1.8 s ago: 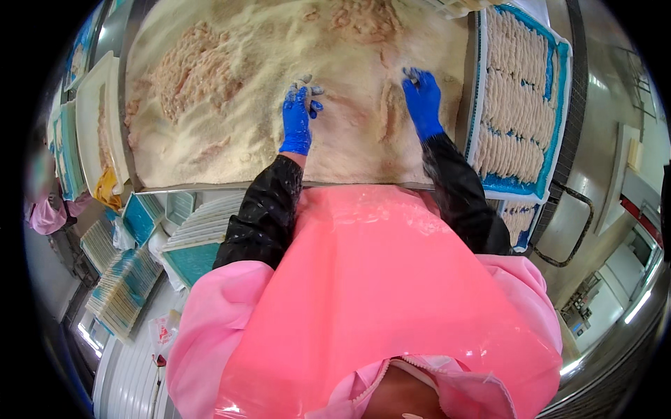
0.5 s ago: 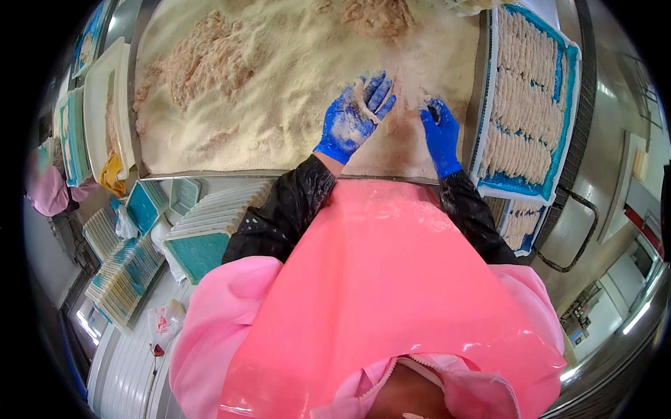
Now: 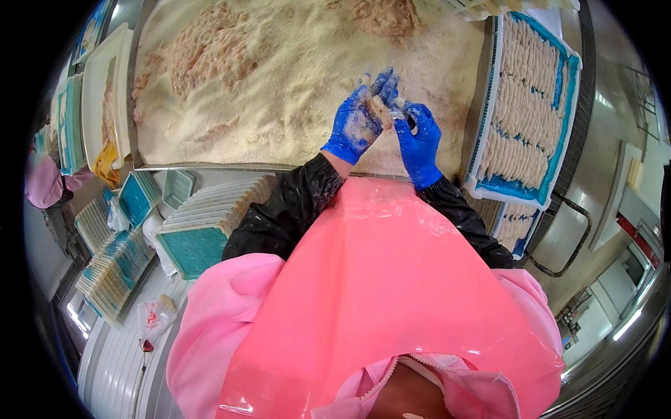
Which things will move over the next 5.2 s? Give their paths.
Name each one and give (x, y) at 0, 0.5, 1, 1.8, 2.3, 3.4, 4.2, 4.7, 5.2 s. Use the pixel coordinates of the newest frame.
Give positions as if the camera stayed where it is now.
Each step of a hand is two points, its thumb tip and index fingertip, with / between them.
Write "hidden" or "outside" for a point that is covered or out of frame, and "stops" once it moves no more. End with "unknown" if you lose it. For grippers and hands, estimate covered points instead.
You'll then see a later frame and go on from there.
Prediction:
crumb-coated meat strip: (381, 111) (382, 110) hidden hidden (536, 170) hidden hidden hidden hidden
crumb-coated meat strip: hidden hidden hidden hidden hidden (389, 103) (374, 113) (394, 111) (568, 77)
left hand: (364, 81)/(384, 72) (365, 82)/(370, 65) (396, 102)/(397, 80) (405, 106)/(404, 89) (465, 113)/(460, 102) (343, 81)/(327, 65) (370, 96)/(394, 98) (389, 112)/(404, 114) (353, 90)/(368, 105)
right hand: (394, 119)/(403, 105) (388, 131)/(391, 116) (397, 115)/(405, 86) (419, 107)/(423, 81) (555, 172)/(543, 146) (430, 94)/(435, 78) (378, 112)/(384, 89) (406, 115)/(401, 111) (572, 84)/(564, 82)

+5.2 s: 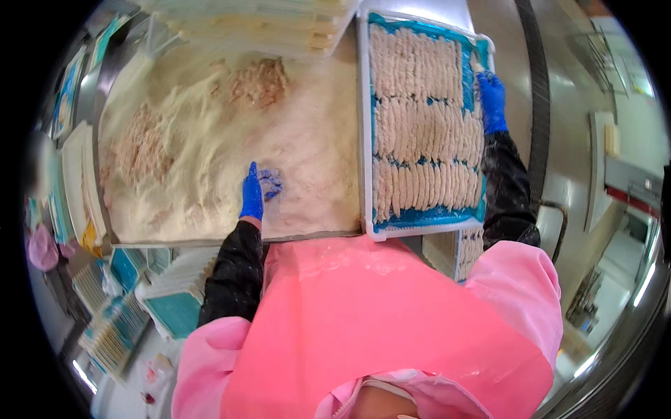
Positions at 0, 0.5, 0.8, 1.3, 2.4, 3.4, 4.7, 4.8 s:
crumb-coated meat strip: hidden hidden hidden hidden (295, 164) (288, 184) hidden hidden
left hand: (253, 163)/(273, 172) (252, 161)/(273, 170) (258, 165)/(276, 173) (249, 175)/(261, 179) (275, 147)/(269, 134) (280, 161)/(305, 158) (279, 154)/(298, 163) (285, 152)/(302, 162)
right hand: (481, 73)/(474, 76) (468, 62)/(468, 63) (466, 78)/(463, 68) (295, 128)/(293, 115) (329, 152)/(336, 139) (296, 171)/(303, 160) (420, 79)/(417, 72) (355, 106)/(343, 97)

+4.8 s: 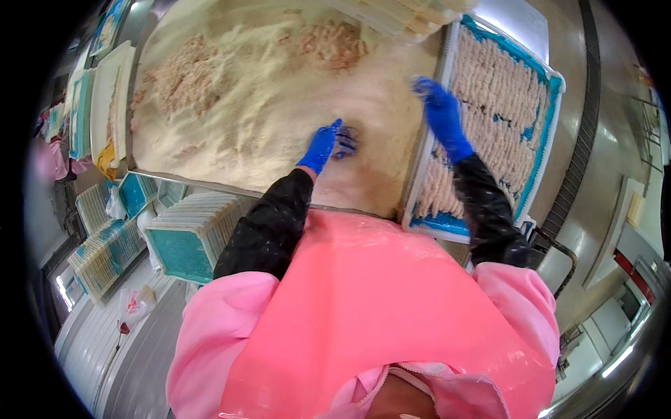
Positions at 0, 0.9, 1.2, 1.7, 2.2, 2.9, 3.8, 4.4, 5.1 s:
crumb-coated meat strip: hidden (252, 85) (228, 116) (245, 126) (256, 140) (256, 140) (256, 140) (302, 134) (386, 170)
left hand: (341, 120)/(354, 134) (305, 135)/(316, 138) (307, 140)/(317, 142) (293, 108)/(288, 94) (299, 102)/(292, 86) (299, 125)/(317, 114) (295, 115)/(292, 103) (318, 107)/(335, 99) (307, 112)/(315, 111)
right hand: (426, 98)/(418, 86) (342, 93)/(348, 86) (332, 127)/(341, 129) (329, 142)/(340, 138) (367, 125)/(373, 114) (298, 138)/(305, 114) (361, 151)/(362, 140) (344, 112)/(348, 94) (401, 185)/(396, 173)

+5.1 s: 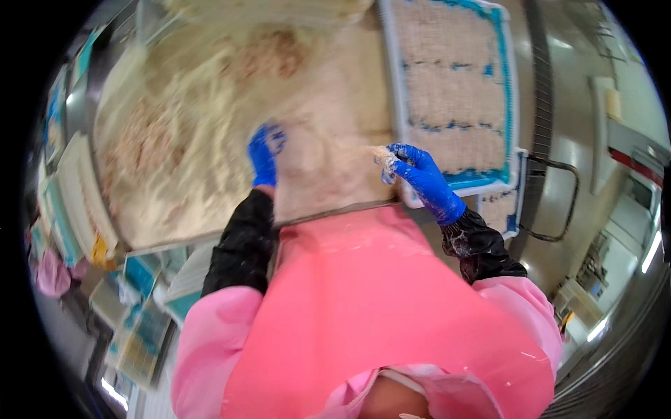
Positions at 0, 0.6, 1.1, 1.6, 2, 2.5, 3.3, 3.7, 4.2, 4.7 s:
crumb-coated meat strip: (377, 154) (516, 28) (498, 32) (486, 32) (482, 38) (494, 47) (494, 47) hidden hidden hidden
left hand: (273, 129)/(280, 125) (258, 124)/(267, 124) (255, 124)/(265, 128) (253, 126)/(265, 130) (252, 125)/(264, 128) (251, 127)/(263, 130) (248, 125)/(261, 127) (259, 125)/(267, 126) (252, 140)/(272, 132) (218, 188)/(240, 161)
right hand: (390, 164)/(381, 154) (523, 42)/(521, 41) (494, 34)/(496, 34) (483, 21)/(486, 19) (476, 11)/(484, 13) (495, 80)/(491, 69) (492, 85)/(496, 81) (443, 94)/(448, 93) (258, 170)/(247, 142) (220, 172)/(221, 144)

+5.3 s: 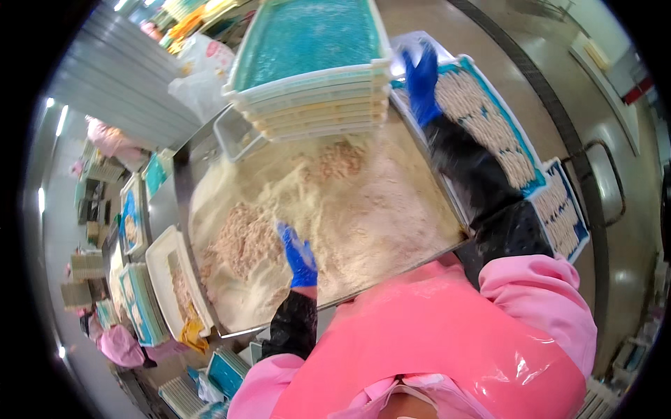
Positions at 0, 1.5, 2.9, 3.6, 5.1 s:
empty white tray with blue liner: (309, 40) (483, 133) (473, 132) stops
crumb-coated meat strip: hidden hidden (380, 249) hidden (380, 219)
left hand: (286, 233)/(280, 224) (472, 204)/(447, 184) (358, 241)/(356, 229) (360, 236)/(356, 224) (349, 228)/(367, 223)
right hand: (403, 51)/(416, 46) (554, 170)/(547, 151) (386, 228)/(375, 216) (322, 161)/(326, 154) (393, 212)/(389, 217)

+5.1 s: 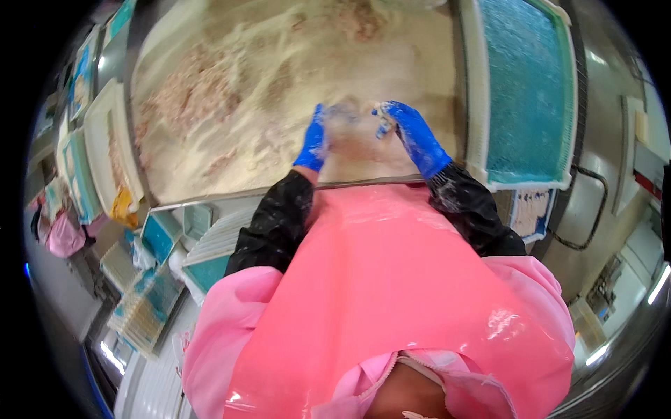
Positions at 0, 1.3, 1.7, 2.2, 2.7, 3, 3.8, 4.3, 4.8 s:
crumb-coated meat strip: (367, 110) (489, 130) stops
crumb-coated meat strip: hidden hidden hidden hidden hidden hidden (366, 38) (357, 119) (345, 118)
left hand: (320, 105)/(344, 105) (331, 124)/(331, 109) (332, 117)/(333, 105) (315, 114)/(317, 103) (336, 90)/(344, 74) (332, 93)/(325, 78) (287, 104)/(277, 89) (334, 94)/(331, 83) (318, 106)/(335, 104)
right hand: (387, 109)/(379, 112) (395, 66)/(397, 49) (394, 33)/(400, 29) (359, 84)/(356, 78) (370, 98)/(363, 85) (378, 41)/(383, 33) (363, 52)/(371, 44) (371, 104)/(373, 90) (351, 111)/(352, 94)

